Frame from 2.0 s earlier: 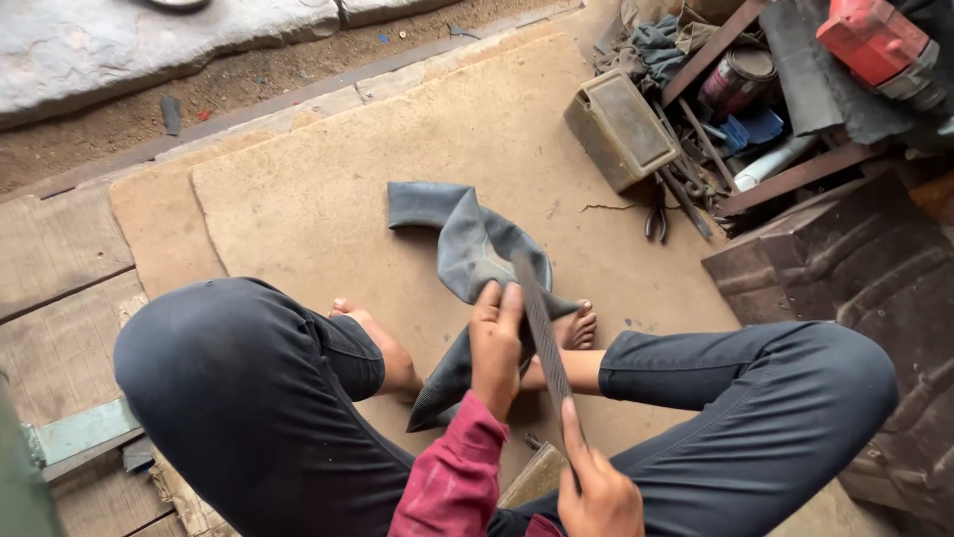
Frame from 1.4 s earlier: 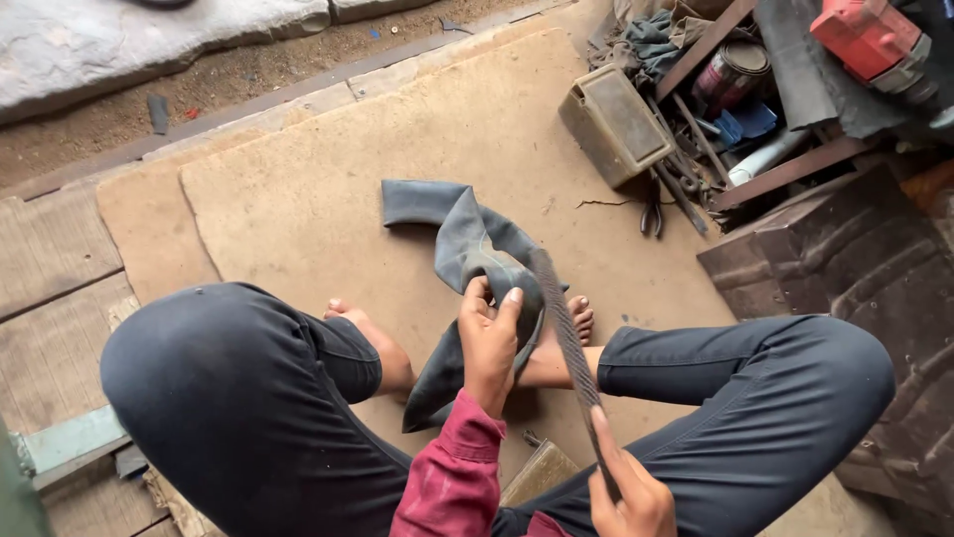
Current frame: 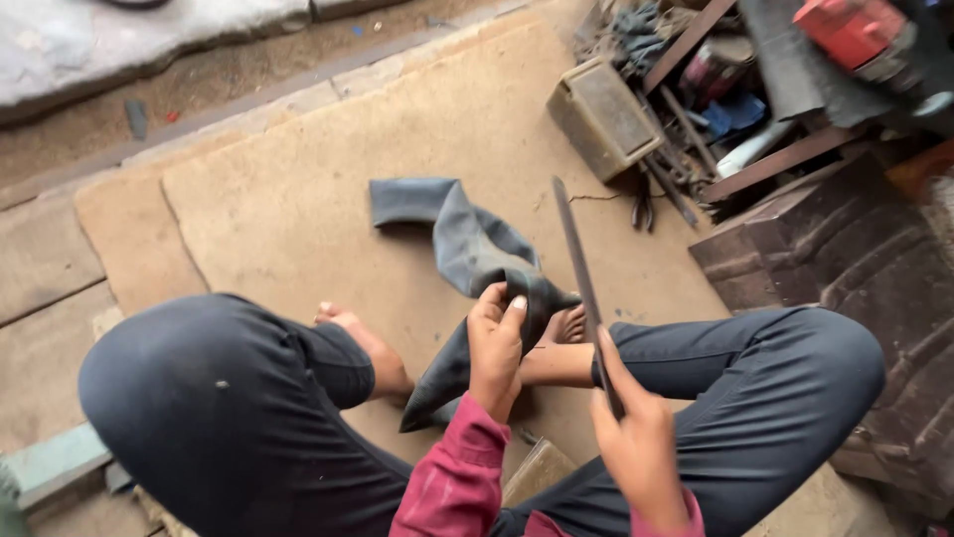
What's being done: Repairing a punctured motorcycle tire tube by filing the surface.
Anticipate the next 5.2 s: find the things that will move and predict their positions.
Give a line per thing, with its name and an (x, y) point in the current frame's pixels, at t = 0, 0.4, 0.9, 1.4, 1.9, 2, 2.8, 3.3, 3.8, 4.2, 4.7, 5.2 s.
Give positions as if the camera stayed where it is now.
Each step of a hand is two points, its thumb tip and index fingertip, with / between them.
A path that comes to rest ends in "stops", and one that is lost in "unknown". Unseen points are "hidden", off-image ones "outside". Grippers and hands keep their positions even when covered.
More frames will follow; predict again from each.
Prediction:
long metal file: (583, 277) (560, 273) (553, 348) (568, 291) (529, 300) (519, 273) (544, 279) (541, 354) (568, 323) (538, 271) (551, 299) (569, 324)
left hand: (523, 304)/(527, 289) (548, 311)/(554, 303) (517, 303)/(533, 303) (504, 290)/(522, 292) (501, 295)/(515, 315) (507, 294)/(513, 321) (520, 305)/(530, 319) (509, 306)/(523, 313) (506, 295)/(520, 287) (521, 303)/(532, 307) (519, 289)/(530, 294) (514, 288)/(522, 282)
right hand: (595, 395)/(599, 339) (589, 372)/(586, 308) (585, 472)/(576, 403) (596, 411)/(589, 342) (553, 412)/(549, 340) (555, 371)/(550, 307) (577, 369)/(569, 306) (584, 471)/(573, 390) (596, 444)/(592, 369) (555, 376)/(560, 314) (563, 430)/(569, 349) (587, 451)/(592, 382)

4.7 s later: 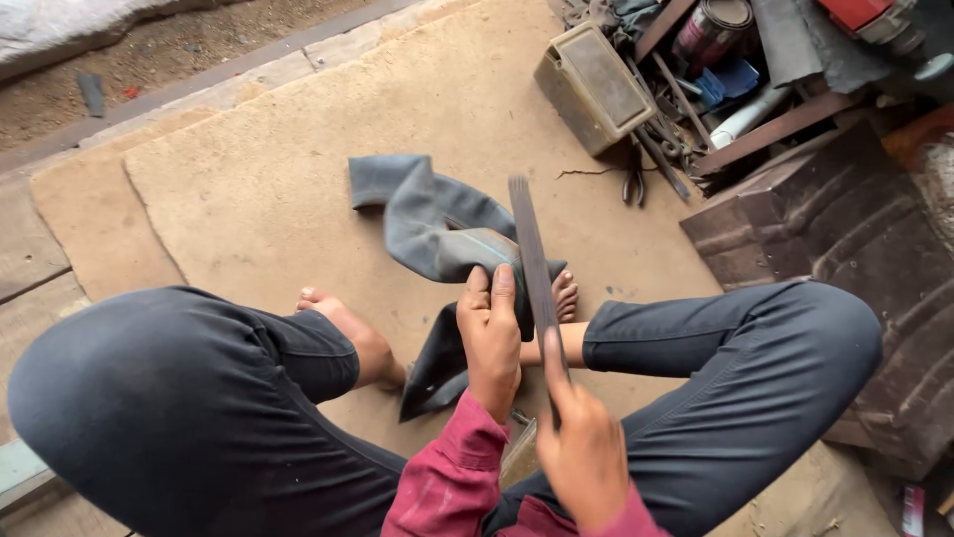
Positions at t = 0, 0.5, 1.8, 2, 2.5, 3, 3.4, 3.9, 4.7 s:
long metal file: (537, 280) (555, 305) (532, 283) (529, 302) (558, 252) (505, 230) (519, 316) (520, 289) (514, 294)
left hand: (503, 271)/(515, 276) (498, 270)/(506, 263) (489, 275)/(495, 263) (504, 281)/(514, 283) (498, 279)/(505, 274) (494, 274)/(501, 278) (479, 271)/(485, 265) (478, 267)/(485, 262) (471, 261)/(501, 262)
right hand: (550, 412)/(555, 331) (574, 434)/(578, 365) (580, 403)/(567, 343) (562, 412)/(553, 353) (587, 380)/(579, 318) (541, 338)/(540, 278) (558, 438)/(549, 378) (562, 402)/(551, 341) (553, 420)/(547, 358)

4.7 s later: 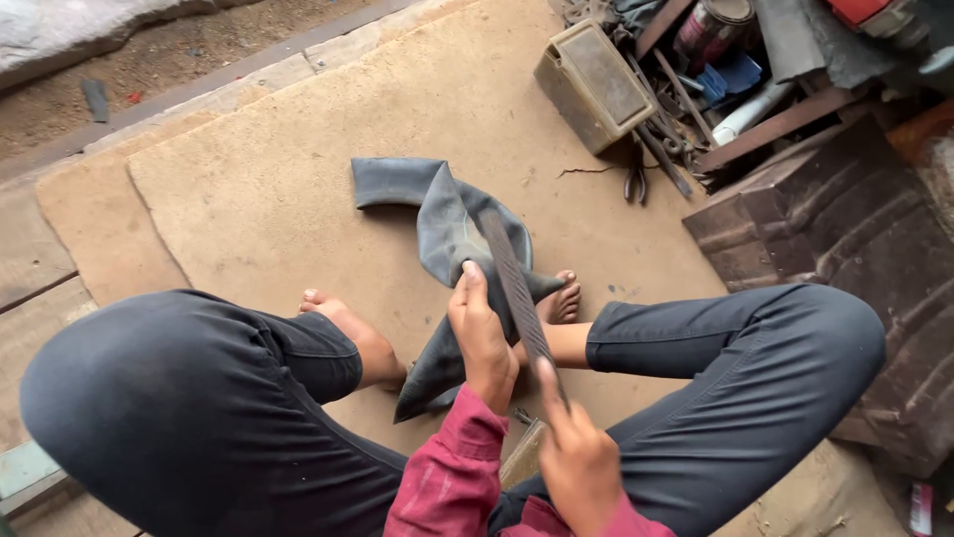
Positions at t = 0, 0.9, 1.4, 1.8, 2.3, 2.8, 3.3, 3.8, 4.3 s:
grey rubber inner tube: (458, 248) (472, 263) (473, 263) (466, 255) (471, 253) (475, 262) (469, 247) (467, 251) (466, 255)
long metal file: (517, 298) (528, 239) (523, 244) (531, 319) (558, 257) (532, 243) (541, 342) (569, 286) (545, 216)
left hand: (474, 266)/(504, 266) (500, 276)/(507, 283) (491, 268)/(501, 295) (485, 260)/(509, 273) (491, 267)/(513, 272) (484, 272)/(522, 270) (487, 265)/(499, 264) (499, 273)/(508, 276) (516, 277)/(523, 281)
right hand: (556, 424)/(549, 363) (553, 348)/(550, 285) (549, 351)/(546, 294) (544, 404)/(570, 352) (563, 352)/(572, 318) (547, 373)/(553, 306) (568, 465)/(569, 407) (593, 384)/(570, 360) (568, 311)/(555, 331)

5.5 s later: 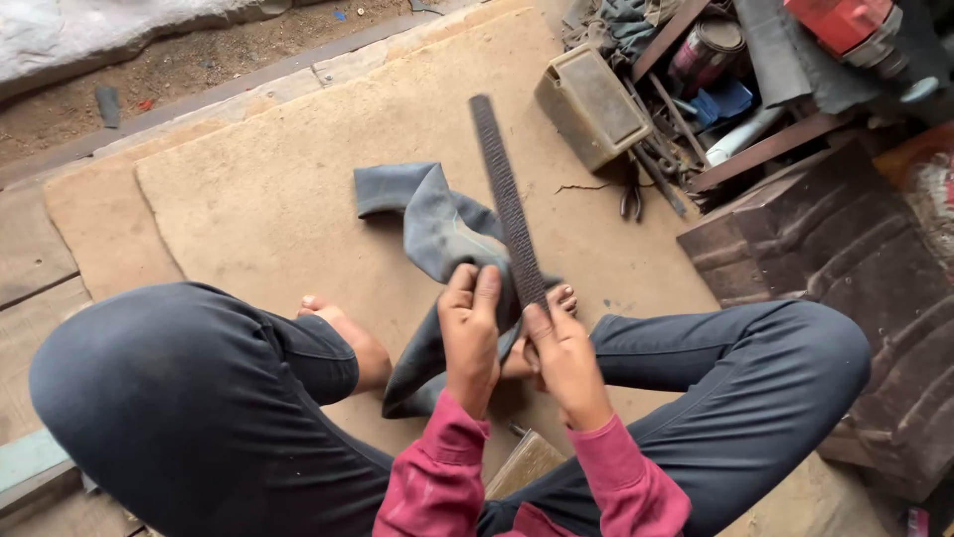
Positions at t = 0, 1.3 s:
right hand: (536, 311)/(528, 331) (530, 288)/(523, 318)

